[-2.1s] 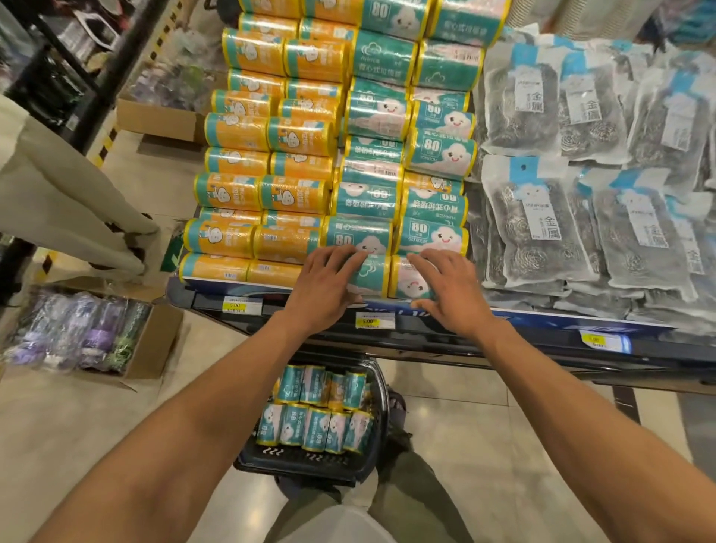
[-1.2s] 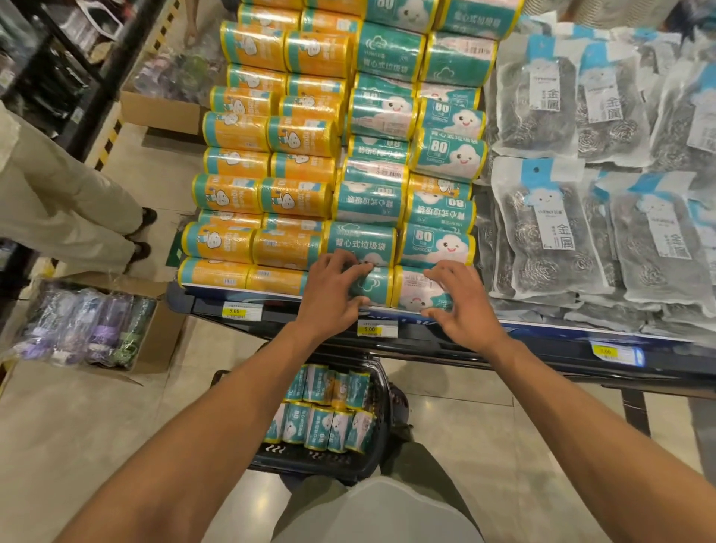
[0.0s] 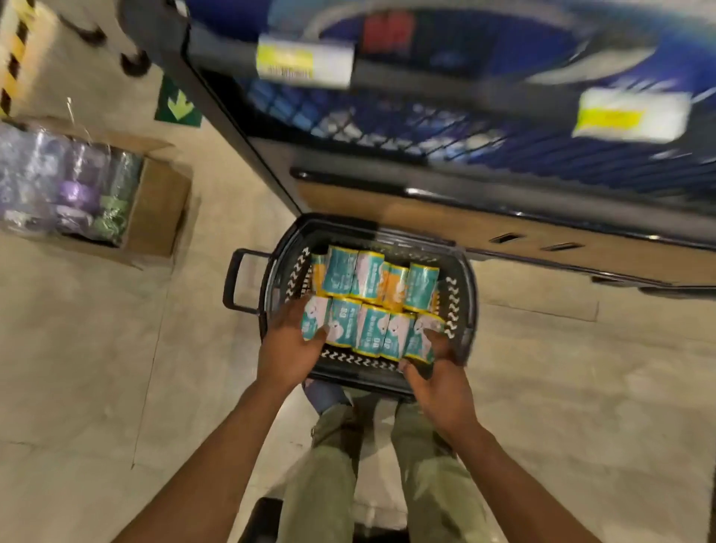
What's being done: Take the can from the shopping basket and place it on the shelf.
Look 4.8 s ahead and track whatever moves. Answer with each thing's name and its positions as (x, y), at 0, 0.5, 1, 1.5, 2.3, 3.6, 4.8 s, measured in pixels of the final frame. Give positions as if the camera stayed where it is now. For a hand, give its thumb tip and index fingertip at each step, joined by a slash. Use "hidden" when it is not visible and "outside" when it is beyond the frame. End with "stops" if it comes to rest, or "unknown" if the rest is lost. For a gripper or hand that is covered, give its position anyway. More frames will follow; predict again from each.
teal garbage bag roll: (314, 317) (313, 312) (320, 311) (322, 333) outside outside outside
teal garbage bag roll: (371, 330) (365, 329) (363, 335) (392, 372) outside outside outside
left hand: (325, 325)/(307, 297) (320, 322)/(303, 306) (331, 329)/(309, 308) (334, 357)/(308, 320) outside outside outside
right hand: (396, 358)/(416, 331) (362, 322)/(378, 311) (361, 340)/(371, 314) (394, 371)/(415, 345) outside outside outside

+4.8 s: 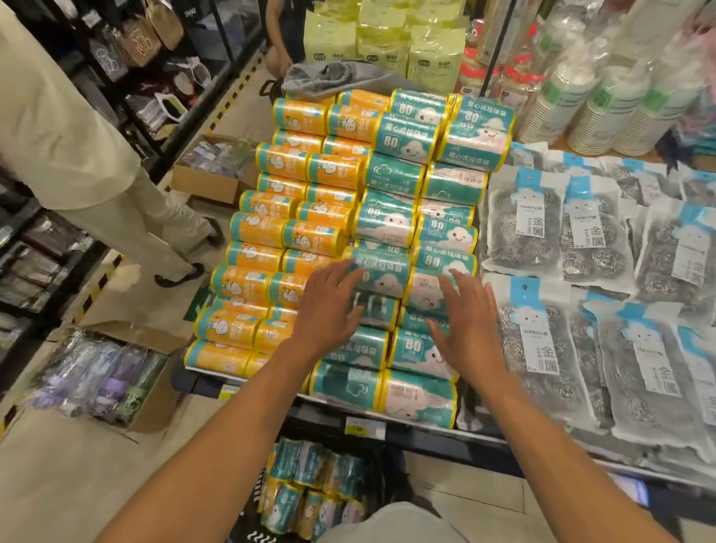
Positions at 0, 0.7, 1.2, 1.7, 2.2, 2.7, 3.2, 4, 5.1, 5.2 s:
teal garbage bag roll: (282, 507) (282, 507) (284, 507) (287, 502) (263, 508) (244, 517) (261, 512) (371, 247) (391, 249) (391, 250)
teal garbage bag roll: (328, 517) (328, 517) (328, 517) (320, 523) (313, 529) outside outside (439, 347) (436, 314) (437, 312)
left hand: (358, 312)/(357, 273) (208, 540)/(210, 504) (278, 522)/(266, 498) (289, 520)/(280, 501) (265, 525)/(254, 505) outside/(228, 519) outside/(230, 502) (356, 276)/(359, 222) (384, 255)/(390, 223) (383, 256)/(389, 225)
right hand: (428, 327)/(443, 284) outside/(319, 509) (311, 533)/(336, 514) (318, 526)/(329, 513) (304, 525)/(323, 513) outside outside/(383, 516) (426, 369)/(446, 319) (430, 341)/(446, 295) (428, 341)/(446, 295)

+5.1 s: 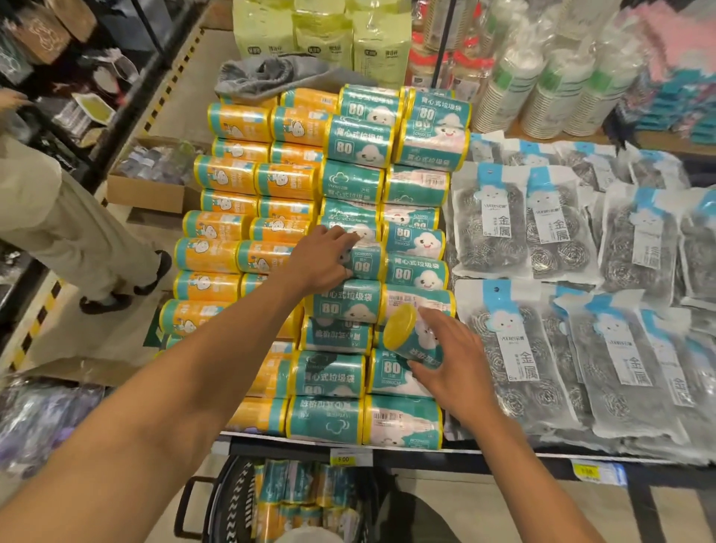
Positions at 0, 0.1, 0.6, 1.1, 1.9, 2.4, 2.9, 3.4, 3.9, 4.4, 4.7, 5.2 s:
teal garbage bag roll: (414, 336) (414, 334) (414, 332) (414, 335) (420, 216) (408, 204) (418, 208) stops
teal garbage bag roll: (275, 480) (275, 480) (275, 480) (275, 480) (275, 480) (275, 480) (275, 480) (275, 480) (274, 477) (272, 486) outside outside
teal garbage bag roll: (343, 487) (343, 487) (343, 487) (343, 487) (343, 487) (343, 487) (343, 487) (343, 487) (342, 483) (338, 492) (331, 542) outside
left hand: (352, 271)/(355, 235) (351, 272)/(353, 237) (351, 270)/(353, 240) (352, 266)/(357, 252) (370, 307)/(369, 277) (365, 310)/(371, 281) (282, 391)/(282, 355) outside/(222, 526) (279, 493)/(261, 482) (280, 496)/(263, 485) outside/(243, 534) outside
right hand: (410, 361)/(422, 311) (409, 362)/(422, 311) (410, 363)/(420, 313) (408, 363)/(419, 311) (418, 238)/(421, 197) (406, 232)/(406, 190) (389, 338)/(408, 301) outside/(334, 525) (329, 490)/(342, 483) (323, 489)/(342, 478) (322, 535)/(337, 525) outside

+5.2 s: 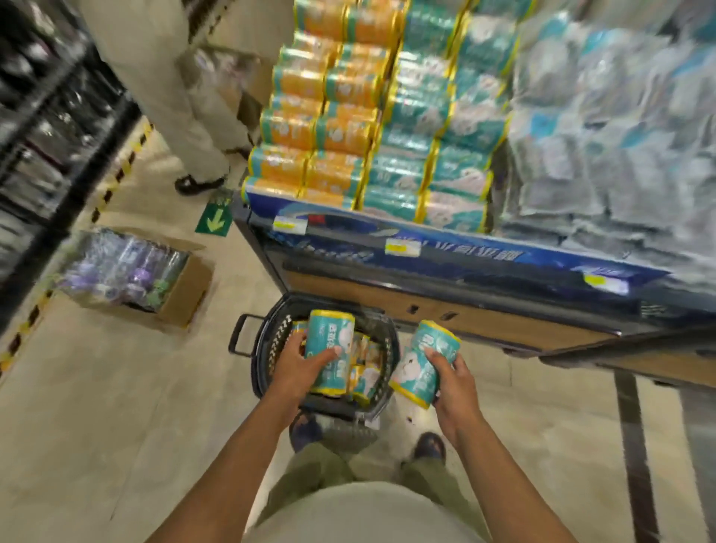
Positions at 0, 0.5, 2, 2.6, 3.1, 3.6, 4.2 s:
teal garbage bag roll: (329, 353) (422, 306) (436, 25) stops
teal garbage bag roll: (425, 363) (532, 295) (487, 64) (488, 51) outside outside outside
left hand: (339, 350)/(322, 336) (432, 300)/(409, 289) (424, 43)/(443, 4) (437, 63)/(438, 33) (443, 87)/(437, 75) (372, 116)/(367, 93) (290, 314)/(285, 292)
right hand: (424, 355)/(428, 349) (540, 279)/(530, 271) (482, 81)/(500, 37) (491, 70)/(499, 24) (492, 14)/outside (471, 52)/(493, 20) (360, 334)/(379, 317)

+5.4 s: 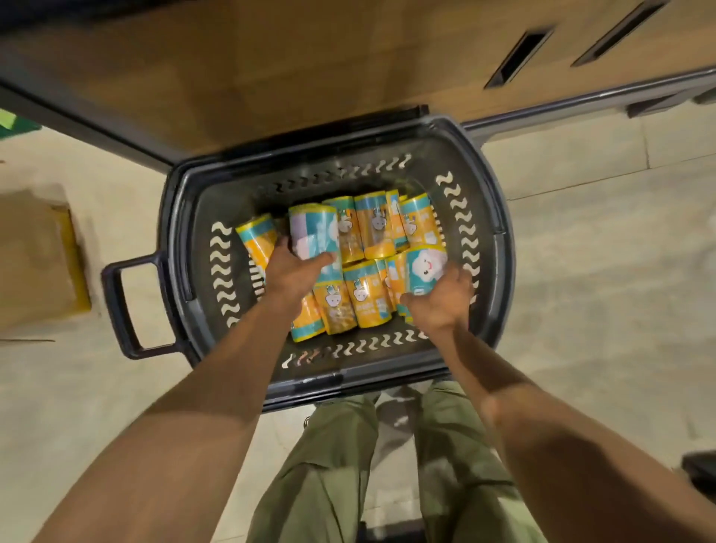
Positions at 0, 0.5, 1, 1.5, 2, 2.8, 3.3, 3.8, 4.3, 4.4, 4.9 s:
teal garbage bag roll: (315, 241) (299, 379) hidden hidden hidden hidden hidden hidden hidden hidden hidden
teal garbage bag roll: (424, 277) (715, 449) hidden hidden hidden hidden hidden hidden hidden hidden hidden
left hand: (334, 252)/(303, 240) (410, 485)/(255, 319) unknown
right hand: (399, 294)/(443, 269) outside/(671, 360) unknown

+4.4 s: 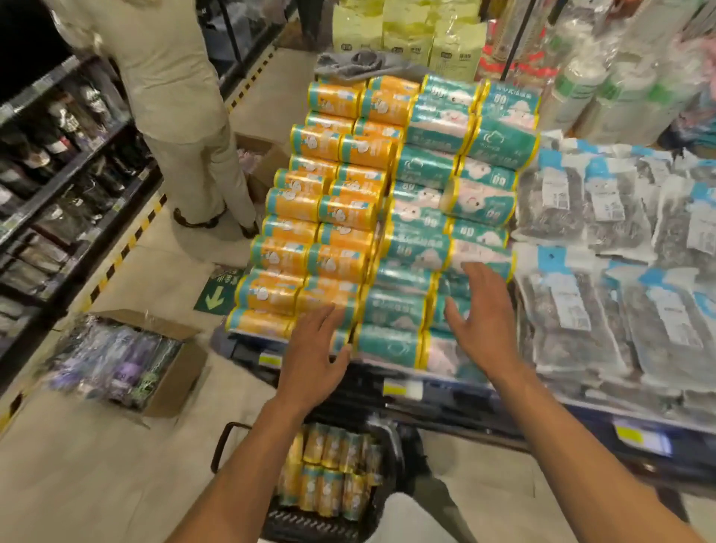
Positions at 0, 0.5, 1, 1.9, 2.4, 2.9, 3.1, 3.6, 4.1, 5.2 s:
orange garbage bag roll: (296, 444) (296, 444) (296, 444) (289, 446) (258, 472) (190, 472) (182, 445) (210, 322) (255, 255) (254, 267)
orange garbage bag roll: (350, 452) (350, 452) (350, 452) (345, 456) (325, 483) (272, 503) (282, 475) (312, 332) (308, 267) (312, 280)
left hand: (347, 343)/(341, 310) (253, 492)/(250, 454) (278, 485)/(272, 465) (295, 452)/(284, 444) (264, 484)/(253, 466) (195, 479)/(189, 450) (188, 450)/(183, 422) (219, 338)/(210, 301) (248, 279)/(260, 242) (245, 307)/(253, 272)
right hand: (451, 300)/(468, 268) (338, 506)/(357, 463) (330, 506)/(352, 487) (333, 457)/(349, 456) (312, 483)/(332, 479) (259, 507)/(288, 491) (271, 478)/(298, 459) (301, 335)/(329, 316) (308, 292)/(320, 260) (304, 322)/(324, 292)

